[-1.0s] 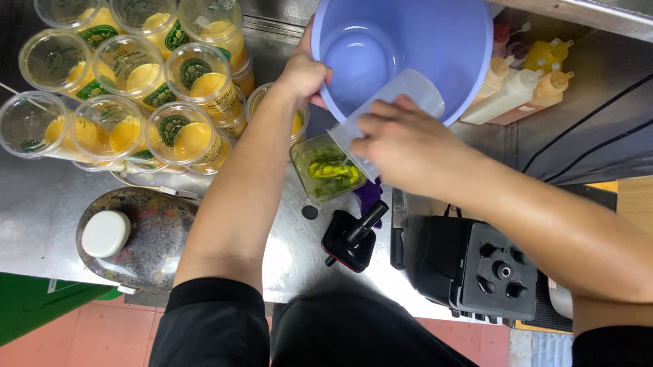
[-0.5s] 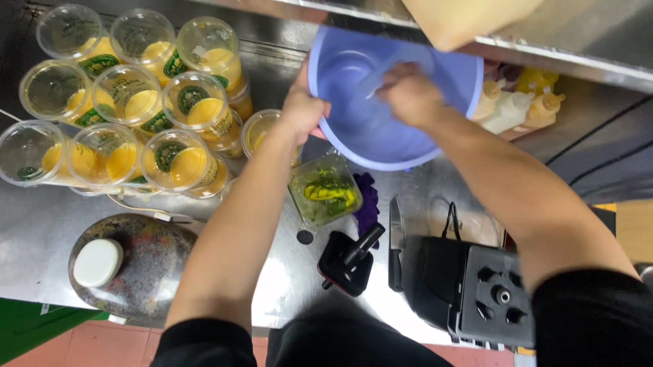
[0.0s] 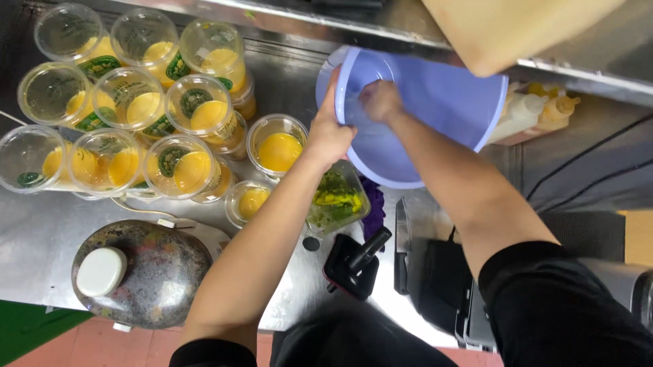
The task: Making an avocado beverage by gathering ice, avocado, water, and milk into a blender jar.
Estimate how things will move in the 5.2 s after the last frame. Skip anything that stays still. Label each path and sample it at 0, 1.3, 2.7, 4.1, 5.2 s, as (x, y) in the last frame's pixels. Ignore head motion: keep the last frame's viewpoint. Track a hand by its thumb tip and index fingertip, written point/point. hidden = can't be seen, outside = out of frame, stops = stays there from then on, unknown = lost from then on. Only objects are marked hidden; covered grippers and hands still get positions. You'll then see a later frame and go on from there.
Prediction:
blue plastic bucket: (418, 117) (396, 85) (382, 133) stops
clear plastic measuring jug: (369, 110) (385, 169) (393, 116) stops
clear blender jar with avocado: (337, 200) (337, 200) (328, 211) (334, 216) (333, 234)
large squeeze bottle of condensed milk: (510, 29) hidden hidden (450, 212) (437, 256)
left hand: (347, 131)/(338, 63) (331, 118)/(310, 55) (315, 273)/(312, 252) (308, 261)/(300, 236) (243, 180)/(213, 155)
right hand: (366, 98)/(364, 97) (415, 164)/(397, 154) unknown

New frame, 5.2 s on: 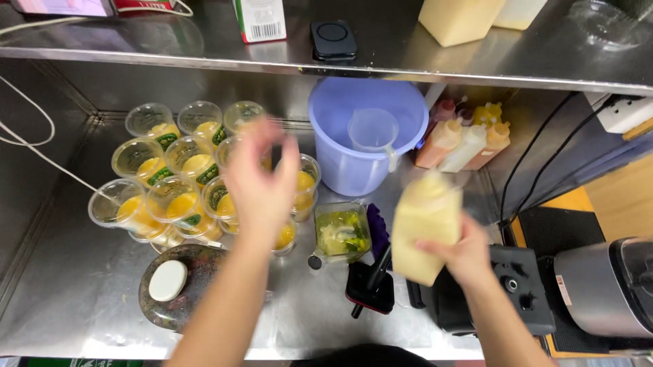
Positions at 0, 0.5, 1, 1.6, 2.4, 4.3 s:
black blender lid with tamper: (370, 287) (370, 287) (370, 287) (370, 287) (370, 287) (339, 225)
large squeeze bottle of condensed milk: (426, 228) (535, 26) hidden hidden hidden hidden
milk carton with cow picture: (261, 19) (284, 152) (303, 256) (284, 281) (287, 273) hidden
right hand: (421, 242)/(435, 213) outside (524, 116)/(514, 125) (398, 289)/(397, 282) (386, 312)/(385, 309) (328, 257)/(332, 217)

